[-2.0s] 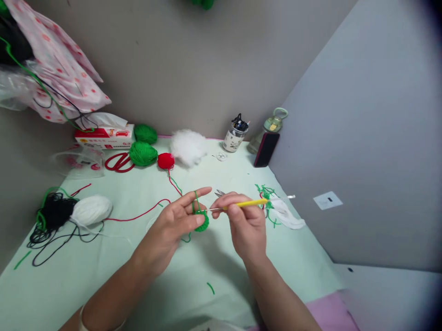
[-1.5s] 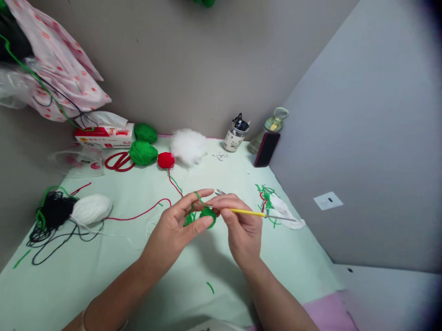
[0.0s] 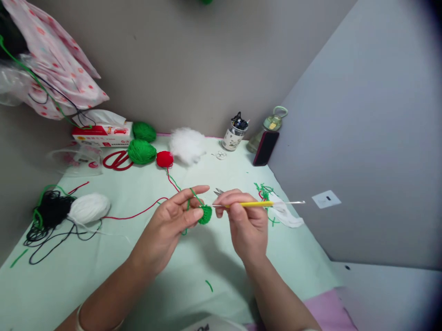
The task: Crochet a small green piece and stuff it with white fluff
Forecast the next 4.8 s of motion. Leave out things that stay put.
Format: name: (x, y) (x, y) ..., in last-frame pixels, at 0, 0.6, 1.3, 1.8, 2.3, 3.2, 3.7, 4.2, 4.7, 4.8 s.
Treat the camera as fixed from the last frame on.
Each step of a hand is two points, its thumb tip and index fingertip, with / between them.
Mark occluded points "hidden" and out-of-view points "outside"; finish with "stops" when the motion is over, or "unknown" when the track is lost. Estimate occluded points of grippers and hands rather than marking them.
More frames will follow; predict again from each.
yellow crochet hook: (253, 204) (252, 201) (246, 195) (239, 245) (254, 204) (240, 194) (246, 196) (236, 231) (224, 252) (233, 243)
small green crocheted piece: (205, 214) (203, 214) (201, 217) (197, 211) (207, 217) (207, 217) (200, 217) (194, 214) (194, 207) (200, 209)
left hand: (206, 206)/(208, 188) (203, 203)/(207, 192) (208, 215)/(209, 189) (204, 211)/(203, 188) (207, 208)/(209, 189) (209, 213)/(213, 192) (204, 216)/(209, 190) (201, 212)/(212, 202) (201, 206)/(201, 184) (203, 204)/(204, 186)
right hand: (232, 202)/(221, 205) (232, 201)/(221, 202) (232, 196)/(222, 204) (213, 222)/(201, 219) (234, 203)/(223, 204) (228, 195)/(219, 200) (231, 197)/(220, 204) (213, 221)/(202, 221) (204, 222)/(193, 215) (211, 219)/(203, 211)

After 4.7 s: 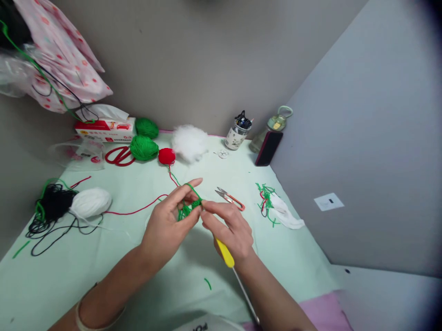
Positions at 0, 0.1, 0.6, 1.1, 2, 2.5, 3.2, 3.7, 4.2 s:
yellow crochet hook: (224, 251) (234, 242) (250, 220) (244, 199) (242, 203) (244, 197) (246, 201) (238, 208) (234, 246)
small green crocheted piece: (195, 205) (201, 207) (199, 209) (208, 211) (205, 212) (206, 211) (208, 215) (207, 216) (205, 220)
left hand: (202, 204)/(202, 182) (205, 202)/(206, 184) (202, 203)/(204, 182) (208, 211)/(208, 183) (211, 210)/(212, 186) (207, 206)/(207, 182) (210, 209)/(211, 187) (209, 208)/(201, 175) (208, 202)/(209, 184)
right hand: (205, 220)/(194, 213) (212, 218)/(204, 210) (224, 210)/(215, 205) (225, 198)/(216, 198) (224, 200)/(215, 200) (227, 195)/(218, 197) (227, 198)/(216, 198) (216, 208)/(211, 204) (211, 220)/(205, 212)

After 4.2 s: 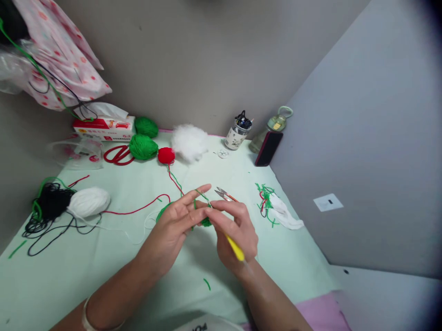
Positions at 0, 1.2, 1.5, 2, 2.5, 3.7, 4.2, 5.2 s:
yellow crochet hook: (235, 247) (253, 198) (256, 221) (221, 235) (217, 250) (246, 212) (251, 199) (247, 196)
small green crocheted piece: (206, 221) (206, 217) (200, 214) (193, 208) (201, 205) (204, 212) (197, 211) (197, 216)
left hand: (209, 203)/(210, 184) (208, 217)/(212, 188) (203, 214)/(209, 188) (199, 207)/(207, 191) (207, 201)/(201, 178) (208, 207)/(210, 184) (204, 200)/(210, 189) (205, 219)/(215, 193)
right hand: (212, 220)/(205, 212) (238, 201)/(225, 208) (226, 217)/(213, 218) (209, 216)/(198, 217) (207, 217)/(194, 211) (220, 207)/(209, 205) (231, 198)/(220, 200) (231, 200)/(221, 207)

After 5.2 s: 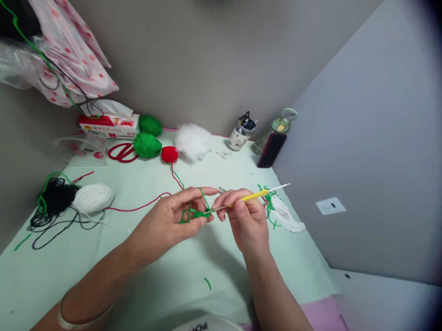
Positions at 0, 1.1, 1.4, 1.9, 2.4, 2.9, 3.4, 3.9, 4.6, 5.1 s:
yellow crochet hook: (251, 197) (260, 209) (261, 206) (224, 241) (259, 202) (253, 216) (296, 192) (203, 223) stops
small green crocheted piece: (201, 215) (204, 209) (201, 209) (205, 215) (213, 219) (222, 239) (214, 263) (211, 208) (213, 176) (196, 179)
left hand: (208, 218)/(219, 193) (210, 208)/(214, 188) (206, 210)/(213, 191) (214, 202)/(218, 189) (218, 216)/(223, 200) (241, 251)/(225, 245) (238, 279)/(232, 272) (222, 213)/(219, 210) (193, 171)/(193, 175) (195, 176)/(193, 175)
right hand: (235, 200)/(225, 206) (238, 206)/(227, 207) (243, 203)/(233, 207) (214, 216)/(203, 208) (247, 203)/(236, 207) (243, 218)/(234, 219) (302, 204)/(286, 198) (223, 227)/(215, 206) (218, 179)/(216, 169) (203, 179)/(194, 169)

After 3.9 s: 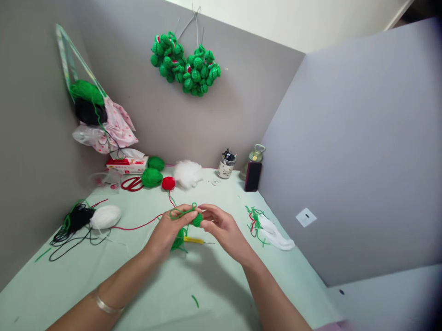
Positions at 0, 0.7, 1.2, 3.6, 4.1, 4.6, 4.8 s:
small green crocheted piece: (197, 219) (200, 195) (188, 200) (186, 210) stops
small tuft of white fluff: hidden hidden hidden (191, 173) (198, 166) (169, 195) (166, 184)
left hand: (199, 211)/(199, 212) (180, 183)/(180, 186) (185, 193)/(184, 192) (193, 175)/(192, 171) (194, 152)/(200, 150) unknown
right hand: (200, 222)/(197, 210) (200, 193)/(198, 184) (190, 195)/(184, 187) (186, 169)/(188, 171) (197, 165)/(195, 166) (171, 202)/(168, 188) (181, 183)/(177, 170)

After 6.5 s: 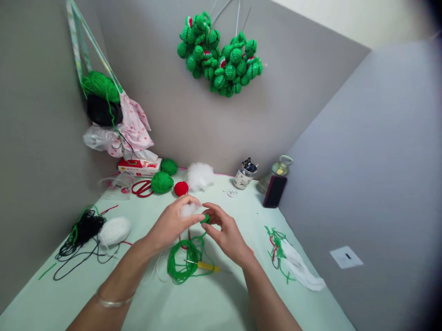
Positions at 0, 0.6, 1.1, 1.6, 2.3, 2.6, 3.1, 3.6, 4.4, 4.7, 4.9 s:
small green crocheted piece: (205, 219) (199, 212) (201, 217) (188, 246) (215, 208) (209, 212) (207, 213) (200, 216) (211, 214) (208, 216) (203, 216)
small tuft of white fluff: (189, 210) (189, 210) (193, 213) (194, 212) (195, 212) (205, 225) (203, 223) (197, 223) (208, 232) (207, 232) (203, 232)
right hand: (204, 225)/(201, 207) (211, 218)/(207, 220) (207, 218)/(209, 219) (200, 246)/(202, 248) (218, 208)/(223, 220) (215, 218)/(214, 226) (214, 219)/(210, 227) (206, 227)/(204, 229) (221, 227)/(215, 227) (217, 223)/(214, 227) (210, 223)/(210, 231)

